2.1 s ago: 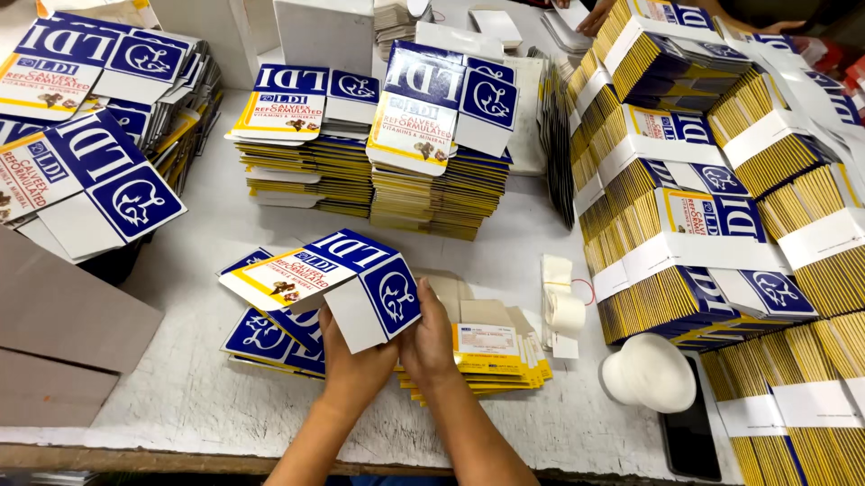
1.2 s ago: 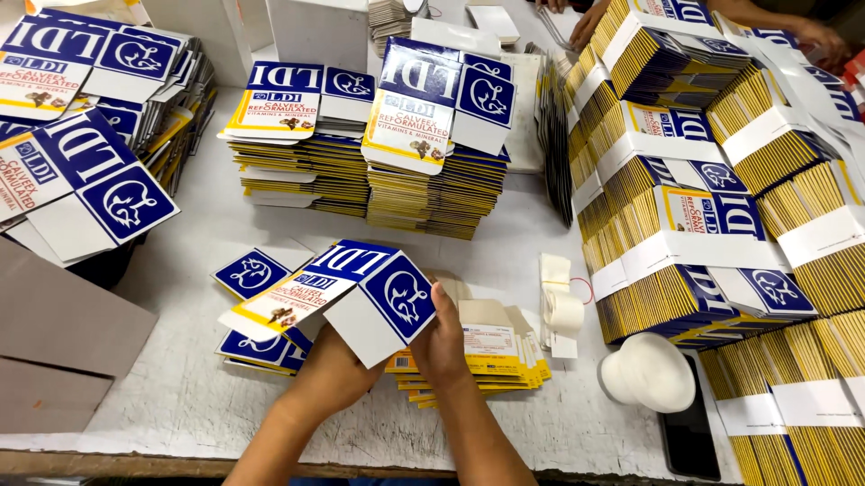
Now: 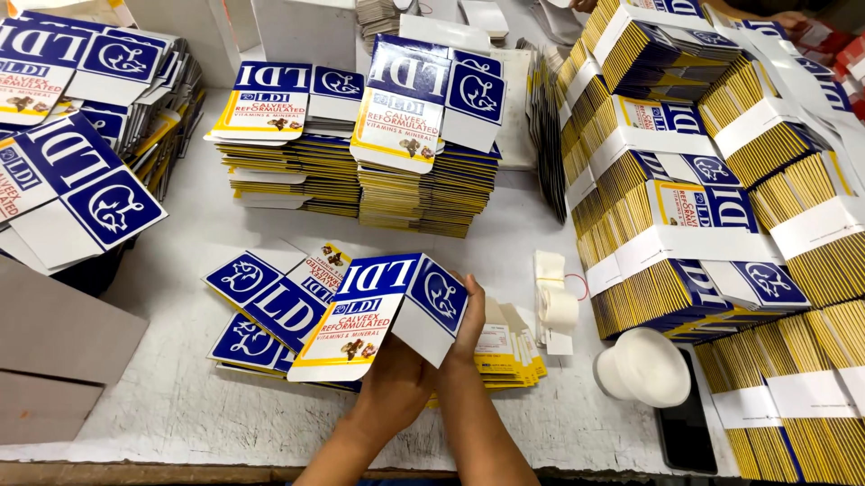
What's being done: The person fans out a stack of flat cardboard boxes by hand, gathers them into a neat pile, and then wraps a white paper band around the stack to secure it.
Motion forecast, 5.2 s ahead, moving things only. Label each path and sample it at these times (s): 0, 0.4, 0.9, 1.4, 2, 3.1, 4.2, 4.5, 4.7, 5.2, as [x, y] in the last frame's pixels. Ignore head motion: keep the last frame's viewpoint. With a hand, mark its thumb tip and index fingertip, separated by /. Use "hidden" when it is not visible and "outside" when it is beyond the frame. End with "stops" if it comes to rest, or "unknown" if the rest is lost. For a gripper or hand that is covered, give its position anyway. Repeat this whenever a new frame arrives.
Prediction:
opened blue and yellow LDI carton: [385, 313] [386, 312] [387, 312] [389, 311] [390, 313] outside stops
stack of flat LDI cartons: [378, 337] [378, 337] [378, 337] [378, 337] [378, 337] [378, 337] [368, 349] [403, 352] [402, 347] [421, 342]
right hand: [470, 274]/[444, 277] [466, 277]/[435, 280] [469, 279]/[436, 278] [469, 277]/[437, 278] [469, 279]/[442, 280] [527, 357]/[533, 339] [491, 371]/[499, 331] [476, 366]/[475, 314] [434, 344]/[428, 282] [461, 321]/[443, 297]

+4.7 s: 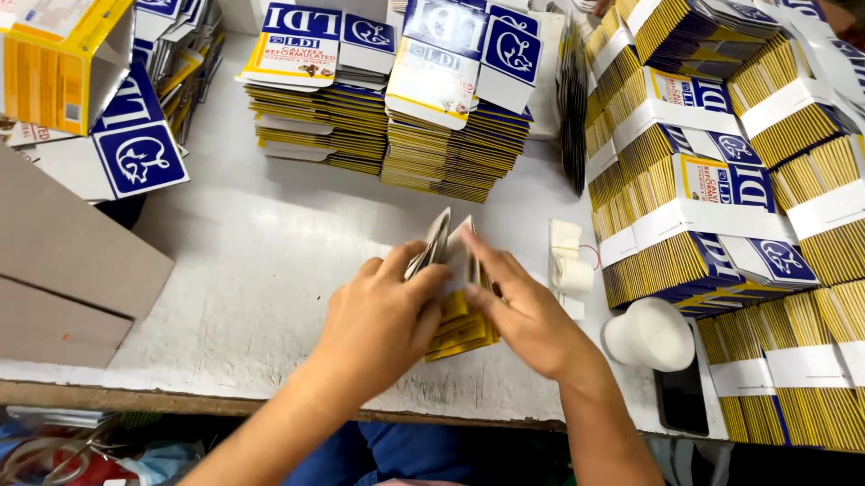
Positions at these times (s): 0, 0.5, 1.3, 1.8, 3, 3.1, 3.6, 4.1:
stack of flat LDI cartons: [453, 290] [461, 291] [462, 291] [459, 292] [370, 287] [377, 285] [365, 282] [362, 281]
left hand: [435, 303]/[445, 264] [440, 296]/[444, 255] [466, 320]/[450, 284] [451, 313]/[435, 241] [272, 282]/[249, 239] [343, 286]/[326, 227] [443, 307]/[420, 278] [437, 301]/[433, 287]
right hand: [470, 296]/[466, 237] [493, 278]/[471, 256] [495, 275]/[456, 270] [495, 285]/[474, 273] [450, 272]/[446, 233] [442, 273]/[442, 230] [433, 272]/[436, 229] [431, 271]/[431, 231]

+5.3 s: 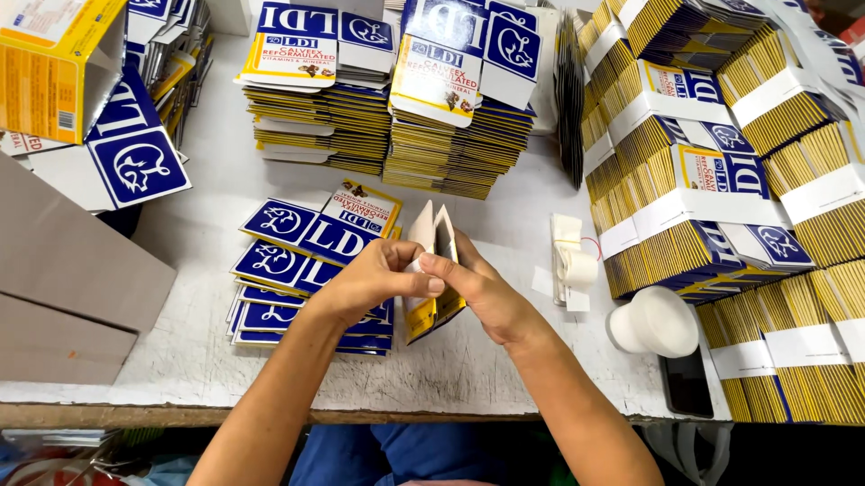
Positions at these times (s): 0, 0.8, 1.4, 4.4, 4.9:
stack of flat LDI cartons: [358, 277] [357, 277] [339, 269] [292, 223] [292, 223]
flat blue and yellow LDI carton: [419, 270] [415, 272] [397, 284] hidden hidden
left hand: [435, 287]/[431, 282] [430, 286]/[431, 282] [389, 291]/[405, 260] unknown

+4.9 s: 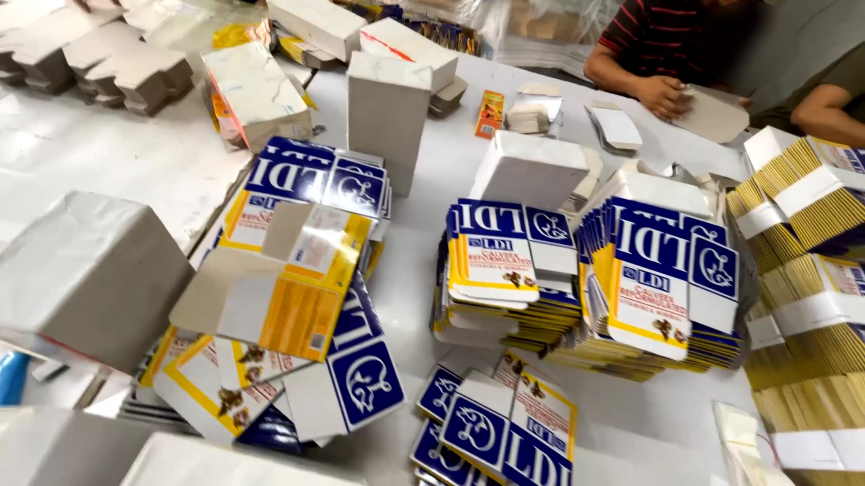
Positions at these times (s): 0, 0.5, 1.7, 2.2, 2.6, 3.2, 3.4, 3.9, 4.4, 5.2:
stack of flat LDI cartons: [497, 429] [497, 429] outside outside outside outside outside outside outside outside
flat blue and yellow LDI carton: hidden [314, 330] outside stops

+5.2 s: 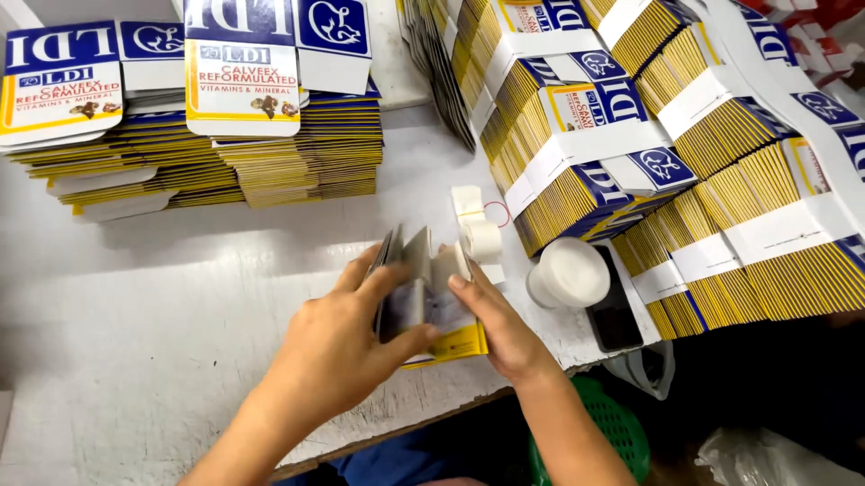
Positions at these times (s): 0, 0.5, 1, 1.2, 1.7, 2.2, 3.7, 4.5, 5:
stack of flat LDI cartons: [430, 300] [423, 302] [399, 327] [387, 329] [372, 334] [379, 332] [114, 431] [13, 54] outside
left hand: [430, 333]/[406, 277] [404, 327]/[375, 236] [426, 322]/[403, 283] [415, 315]/[398, 270] [403, 320]/[396, 273] [421, 330]/[400, 265] [181, 421]/[196, 411] [80, 62]/[145, 145] [166, 278]/[196, 298]
right hand: [459, 276]/[437, 249] [445, 291]/[450, 245] [421, 270]/[399, 245] [419, 272]/[397, 245] [422, 274]/[398, 248] [423, 268]/[393, 248] [322, 301]/[309, 272] [348, 271]/[337, 254] [188, 287]/[179, 274]

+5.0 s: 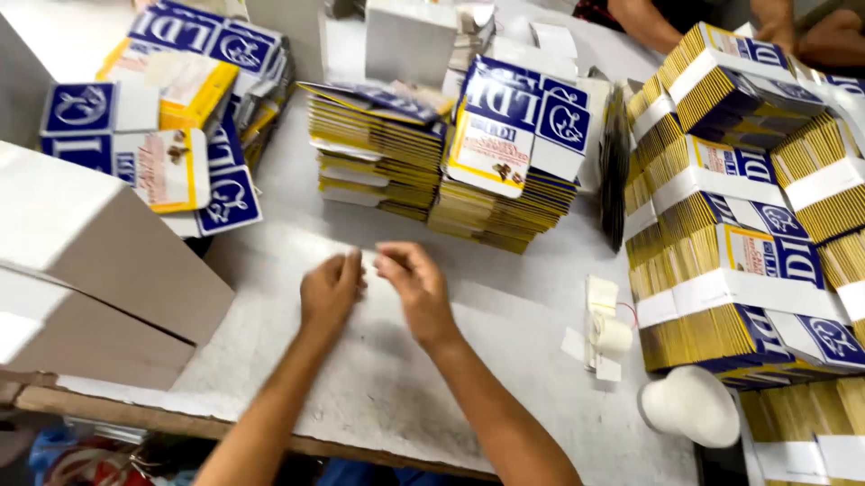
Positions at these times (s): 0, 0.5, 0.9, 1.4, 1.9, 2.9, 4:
opened blue and yellow LDI carton: [169, 84] [186, 84] [374, 74] [594, 328] [518, 311] [405, 338] [429, 341]
flat blue and yellow LDI carton: [122, 146] [150, 151] [279, 135] [528, 353] [540, 383] [578, 340] [472, 375]
flat blue and white LDI carton: [223, 196] [236, 210] [401, 207] [534, 444] stops
left hand: [359, 249]/[365, 273] [346, 258]/[347, 258] [361, 298]/[358, 282] [420, 354]/[396, 310] [387, 348]/[384, 330] [392, 355]/[373, 332] outside/[446, 354]
right hand: [386, 262]/[379, 250] [203, 157]/[236, 152] [381, 217]/[400, 187] [569, 398]/[560, 381] [582, 400]/[566, 398] [573, 376]/[601, 375] [476, 400]/[501, 360]

